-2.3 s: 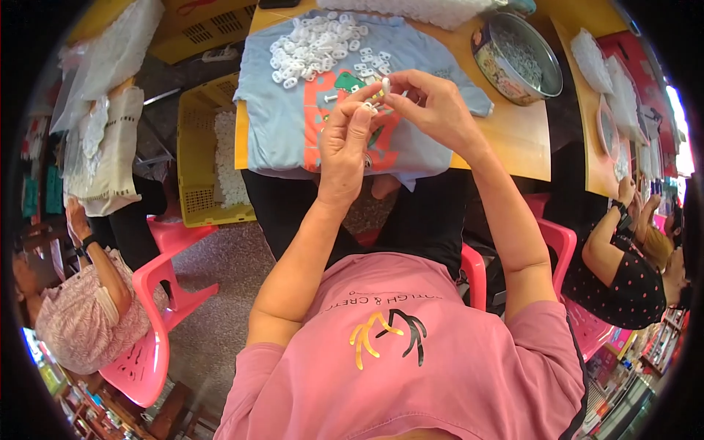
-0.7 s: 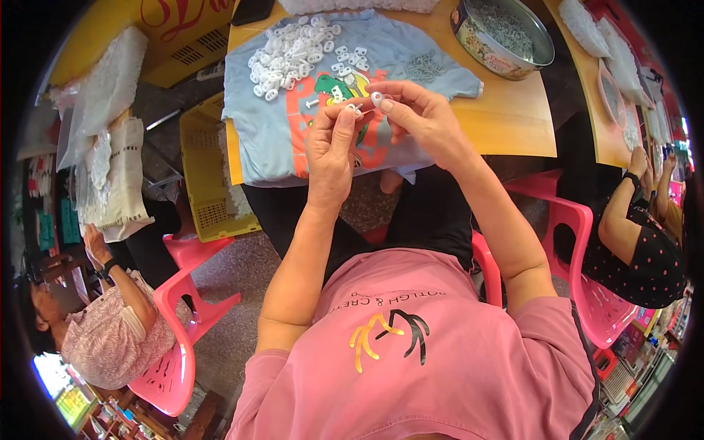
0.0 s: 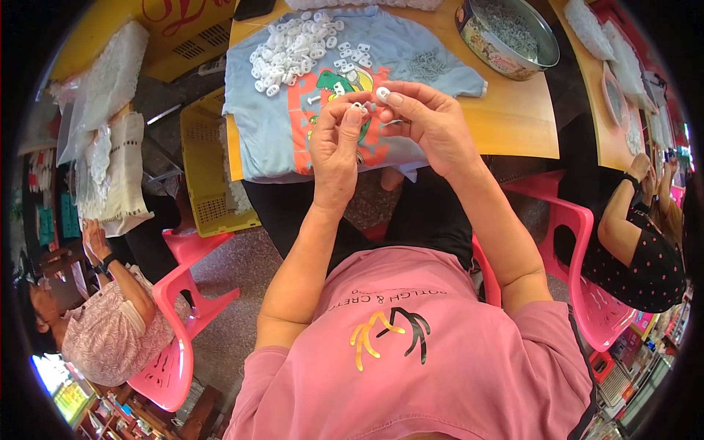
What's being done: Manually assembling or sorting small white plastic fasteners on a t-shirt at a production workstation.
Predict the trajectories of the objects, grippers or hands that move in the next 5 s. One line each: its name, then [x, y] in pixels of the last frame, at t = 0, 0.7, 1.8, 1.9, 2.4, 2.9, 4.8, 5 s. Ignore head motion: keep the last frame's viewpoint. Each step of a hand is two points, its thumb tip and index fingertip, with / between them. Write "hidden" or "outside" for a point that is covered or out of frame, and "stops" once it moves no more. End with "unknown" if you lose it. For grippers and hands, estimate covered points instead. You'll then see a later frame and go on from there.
white oval plastic fastener cap: [383, 93] [376, 96] [370, 97] [366, 100] [356, 103] [348, 104] hidden hidden
left hand: [353, 111]/[363, 109] [362, 111]/[368, 110] [359, 109]/[364, 110] [359, 111]/[364, 111] [354, 114]/[358, 117] [343, 115]/[353, 117] [330, 120]/[340, 99] [350, 150]/[348, 149]
right hand: [394, 95]/[380, 88] [386, 96]/[378, 91] [377, 101]/[373, 89] [374, 104]/[370, 92] [366, 105]/[359, 98] [358, 105]/[351, 98] [230, 122]/[219, 108] [304, 56]/[303, 46]

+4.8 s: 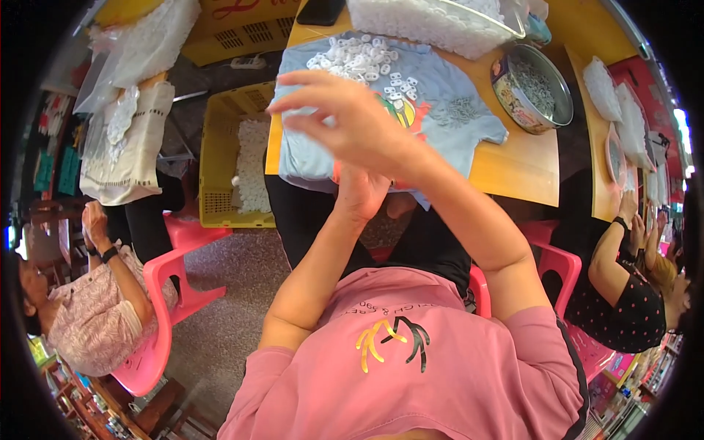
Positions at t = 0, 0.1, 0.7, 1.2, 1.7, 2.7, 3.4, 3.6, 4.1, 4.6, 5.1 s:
small white plastic fastener insert: hidden hidden hidden [421, 117] [418, 131] [414, 142] [418, 143] [417, 143] [417, 145] [413, 135] [411, 134]
left hand: [376, 139]/[387, 123] [388, 170]/[389, 168] [398, 160]/[401, 162] [407, 135]/[403, 118] [412, 135]/[412, 126] [412, 149]/[412, 139] [413, 145]/[414, 141] [411, 144]/[413, 142] [409, 146]/[412, 142] [407, 137]/[411, 135] [407, 133]/[408, 131]
right hand: [297, 114]/[288, 98] [368, 75]/[368, 66] [411, 96]/[419, 91] [433, 114]/[424, 117] [433, 138]/[418, 142] [420, 147]/[416, 145] [455, 114]/[456, 108] [449, 101]/[452, 97] [426, 91]/[427, 87] [434, 86]/[435, 80] [426, 134]/[416, 131]

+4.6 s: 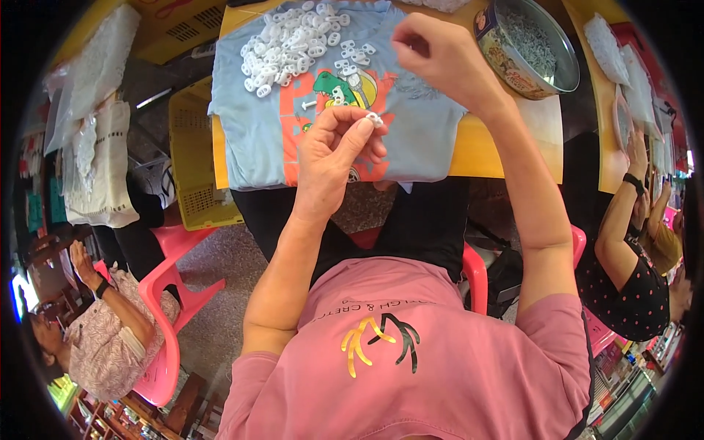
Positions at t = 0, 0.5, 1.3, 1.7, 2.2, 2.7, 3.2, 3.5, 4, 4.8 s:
right hand: [398, 49]/[398, 42] [390, 114]/[379, 110] [387, 102]/[378, 106] [384, 104]/[377, 107] [376, 102]/[381, 114] [381, 97]/[385, 106] [397, 97]/[393, 102] [388, 111]/[394, 110] [389, 117]/[396, 119] [378, 108]/[382, 117]

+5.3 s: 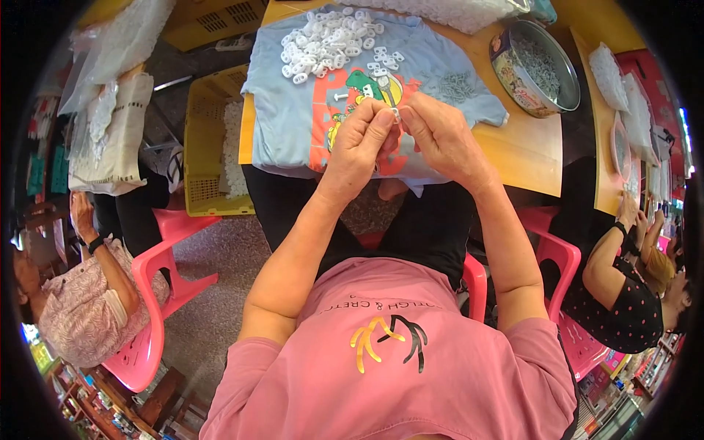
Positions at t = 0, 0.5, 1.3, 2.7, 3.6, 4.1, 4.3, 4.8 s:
white oval plastic fastener cap: hidden hidden hidden [348, 59] [400, 107] [400, 105] [398, 105] [388, 105]
right hand: [405, 112]/[410, 118] [402, 113]/[407, 120] [406, 107]/[410, 117] [366, 60]/[358, 57] [414, 104]/[398, 96] [414, 103]/[400, 94] [410, 104]/[399, 95] [399, 103]/[392, 91]

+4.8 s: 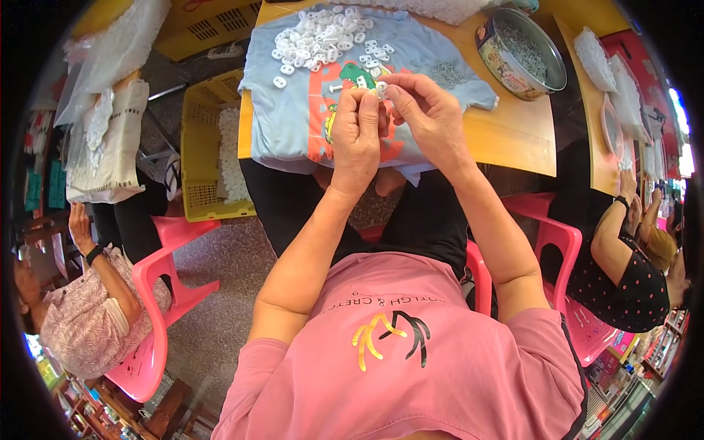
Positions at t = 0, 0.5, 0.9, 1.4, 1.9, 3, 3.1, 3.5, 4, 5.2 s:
small white plastic fastener insert: [377, 96] [373, 94] [358, 90] [384, 86] hidden hidden hidden hidden hidden hidden
white oval plastic fastener cap: [382, 89] [376, 89] [358, 85] [386, 81] [381, 106] [188, 179] [188, 179] hidden hidden hidden
white oval plastic fastener cap: [279, 81] [279, 81] [279, 81] [279, 81] [279, 81] [279, 81] [279, 81] [284, 79] [378, 81] [390, 115]
left hand: [375, 96]/[379, 104] [371, 99]/[376, 104] [360, 96]/[365, 105] [369, 89]/[385, 98] [375, 108]/[390, 67] [368, 98]/[381, 84] [371, 99]/[384, 85] [378, 104]/[389, 93] [374, 100]/[368, 89] [382, 117]/[381, 107]
right hand: [392, 89]/[384, 80] [386, 89]/[378, 81] [374, 88]/[369, 76] [395, 79]/[383, 74] [399, 101]/[380, 100] [233, 58]/[228, 54] [245, 61]/[240, 54] [286, 79]/[287, 71] [388, 78]/[382, 76] [411, 117]/[401, 116]

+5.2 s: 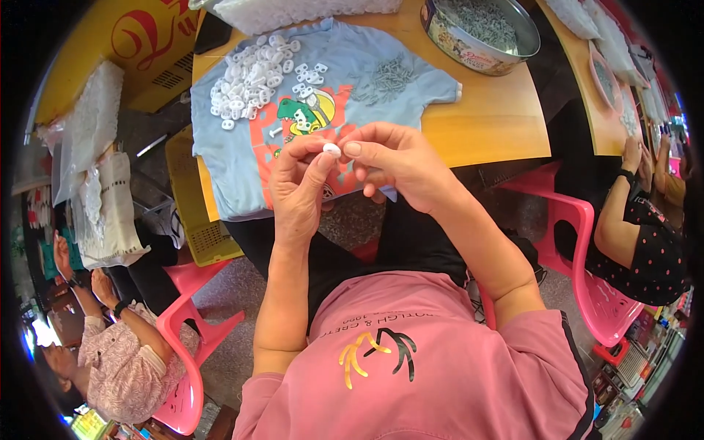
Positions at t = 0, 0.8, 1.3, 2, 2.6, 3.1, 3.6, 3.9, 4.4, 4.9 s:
white oval plastic fastener cap: [331, 150] [319, 149] [320, 150] [317, 138] [321, 135] [315, 140] [250, 115] hidden hidden hidden
small metal wire clip: hidden hidden hidden [345, 97] [333, 124] [365, 91] [366, 102] [364, 104] [356, 108] [334, 113]
small white plastic fastener insert: [300, 117] [300, 117] [300, 117] [300, 117] [300, 117] [300, 117] [300, 117] [300, 117] [312, 101] [326, 113]
left hand: [324, 154]/[322, 141] [313, 159]/[312, 144] [316, 160]/[314, 147] [313, 144]/[312, 134] [318, 137]/[321, 133] [317, 144]/[313, 138] [256, 122]/[250, 112] [292, 118]/[286, 113] [302, 109]/[304, 104] [318, 114]/[318, 105]
right hand: [352, 146]/[344, 145] [365, 70]/[368, 64] [349, 71]/[353, 67] [352, 97]/[348, 94] [340, 117]/[335, 126] [374, 89]/[366, 94] [373, 101]/[368, 105] [371, 103]/[367, 106] [365, 109]/[361, 112] [343, 111]/[340, 113]

